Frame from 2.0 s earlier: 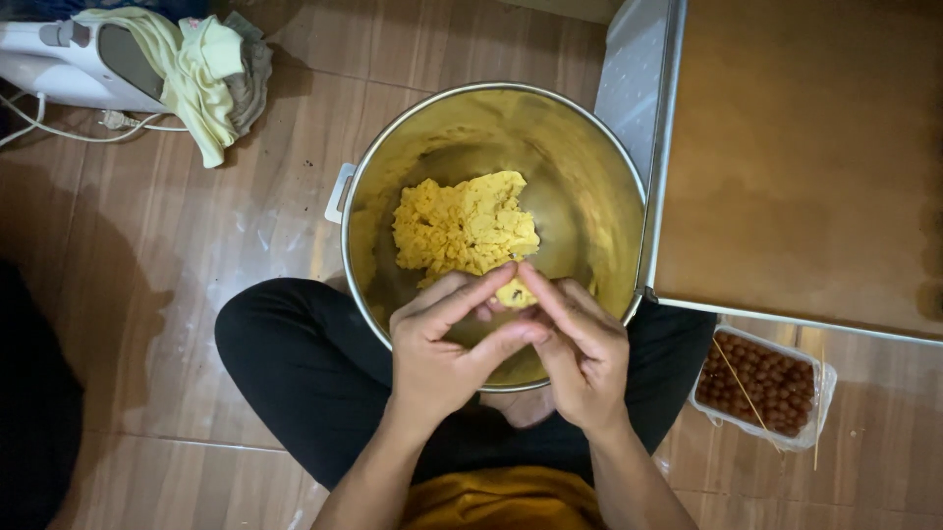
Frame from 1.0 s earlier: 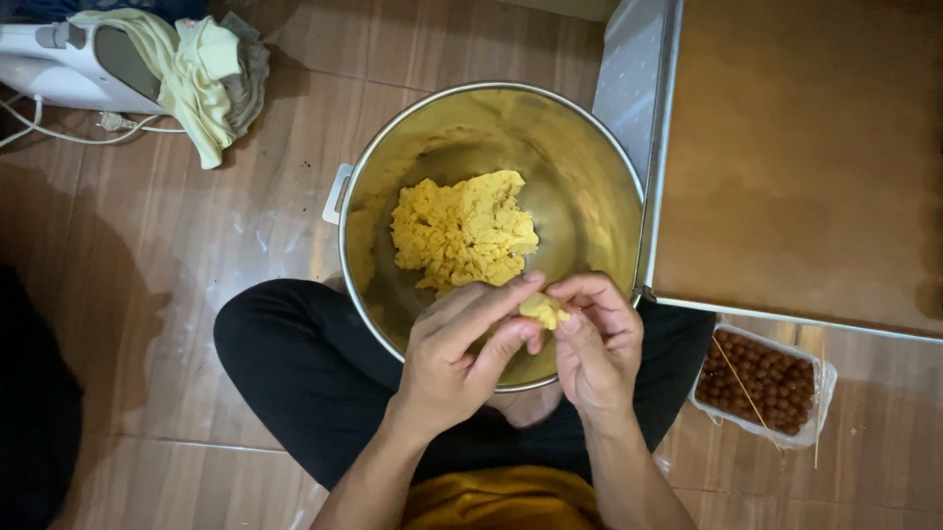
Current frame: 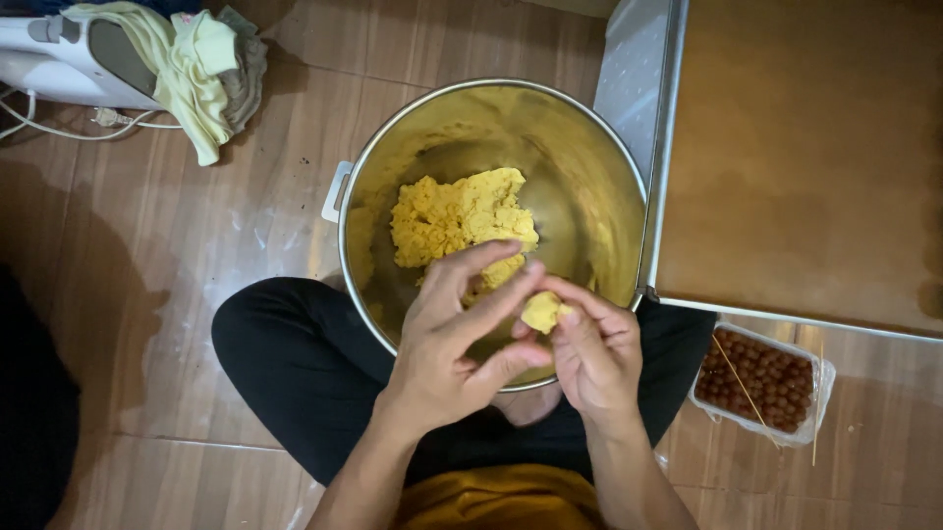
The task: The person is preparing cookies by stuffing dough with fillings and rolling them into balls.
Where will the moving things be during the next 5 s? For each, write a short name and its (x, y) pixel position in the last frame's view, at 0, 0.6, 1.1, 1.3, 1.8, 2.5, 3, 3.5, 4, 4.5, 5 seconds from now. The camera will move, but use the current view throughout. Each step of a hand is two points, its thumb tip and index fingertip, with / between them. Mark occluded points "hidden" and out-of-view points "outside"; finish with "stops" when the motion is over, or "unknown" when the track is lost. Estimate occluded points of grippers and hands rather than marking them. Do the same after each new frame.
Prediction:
small yellow dough ball: (542, 311) (533, 316) (545, 327) (543, 327) (539, 321) (543, 323) (544, 310) (540, 314) (546, 326) (533, 383) hidden
left hand: (547, 362)/(532, 272) (546, 341)/(541, 291) (548, 361)/(558, 305) (543, 359)/(555, 304) (532, 343)/(547, 295) (551, 357)/(548, 294) (548, 359)/(544, 281) (543, 348)/(547, 287) (539, 405)/(537, 243) (383, 400)/(480, 221) (516, 484)/(569, 301)
right hand: (571, 312)/(542, 282) (564, 335)/(538, 271) (554, 340)/(533, 271) (567, 340)/(542, 281) (555, 324)/(540, 271) (570, 315)/(534, 269) (567, 312)/(538, 267) (574, 314)/(541, 285) (608, 263)/(527, 248) (620, 313)/(527, 219) (691, 272)/(596, 171)

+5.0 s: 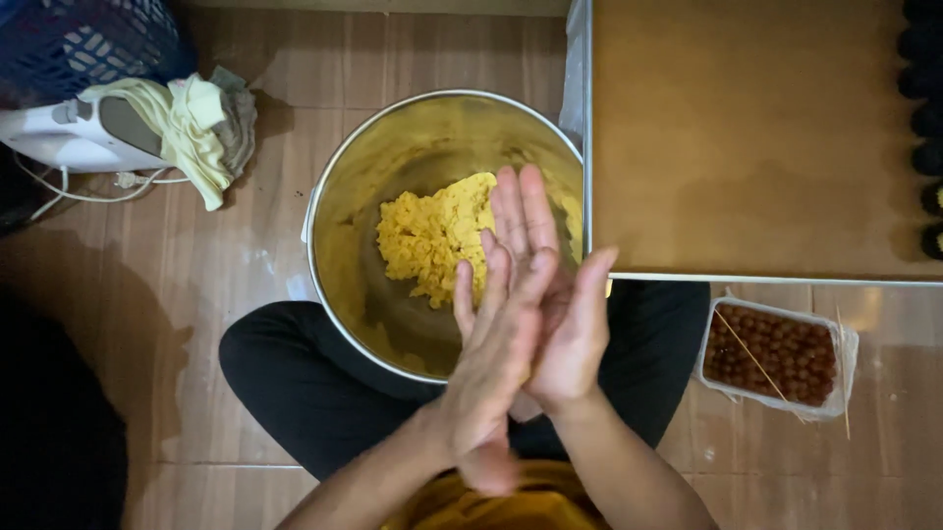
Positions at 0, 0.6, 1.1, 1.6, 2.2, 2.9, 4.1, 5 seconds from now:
left hand: (471, 477)/(507, 293) (562, 482)/(621, 385) (558, 457)/(618, 339) (591, 496)/(659, 394) (558, 454)/(609, 337) (576, 476)/(636, 376) (603, 508)/(678, 416) (585, 427)/(634, 336)
right hand: (619, 251)/(530, 167) (528, 256)/(397, 258) (567, 342)/(469, 255) (527, 270)/(396, 263) (574, 318)/(454, 252) (536, 279)/(402, 265) (540, 271)/(406, 281) (525, 283)/(414, 273)

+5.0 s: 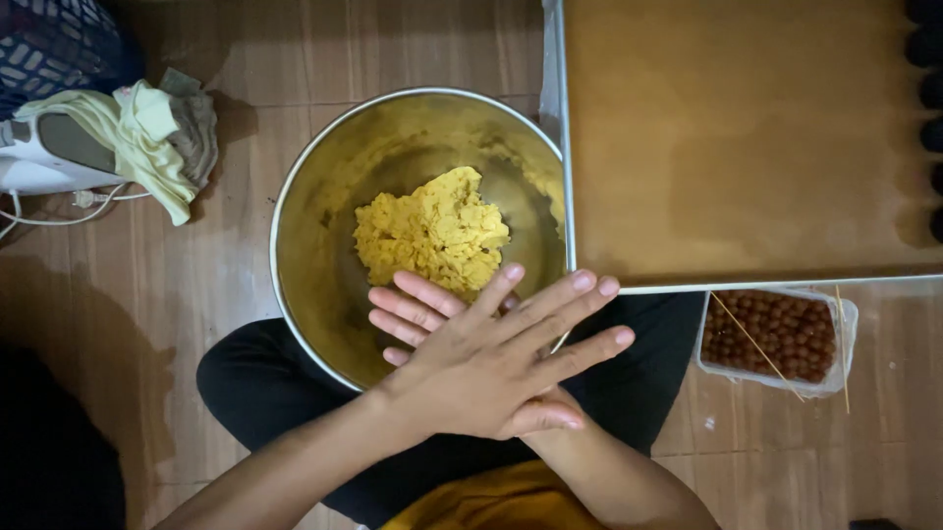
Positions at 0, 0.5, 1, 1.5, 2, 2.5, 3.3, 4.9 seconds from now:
left hand: (580, 431)/(630, 333) (565, 433)/(609, 329) (590, 510)/(668, 404) (577, 509)/(649, 359) outside/(677, 464) (584, 507)/(662, 386) (610, 516)/(701, 384) outside/(643, 417)
right hand: (512, 281)/(399, 275) (551, 303)/(431, 262) (511, 264)/(367, 278) (596, 309)/(493, 209) (568, 255)/(385, 280) (552, 301)/(400, 304) (650, 357)/(504, 230) (547, 256)/(406, 290)

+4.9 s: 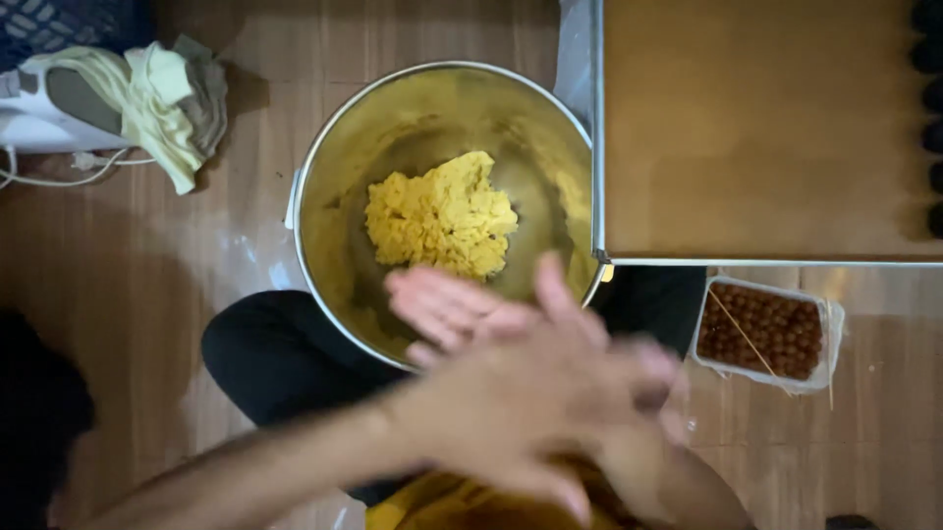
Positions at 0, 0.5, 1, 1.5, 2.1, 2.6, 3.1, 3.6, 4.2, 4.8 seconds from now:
small yellow dough ball: hidden hidden hidden (501, 332) (814, 318) outside outside outside outside hidden
left hand: (589, 519)/(651, 405) (589, 492)/(666, 385) (577, 511)/(671, 442) (525, 371)/(547, 187) (330, 306)/(359, 196) (319, 296)/(364, 227) (335, 285)/(366, 232) (317, 302)/(368, 244) (302, 305)/(342, 243) (267, 305)/(251, 173)
right hand: (560, 243)/(414, 274) (524, 281)/(378, 329) (541, 288)/(402, 311) (537, 279)/(434, 304) (786, 351)/(760, 286) outside outside outside (882, 411)/(853, 372) (396, 235)/(394, 233)

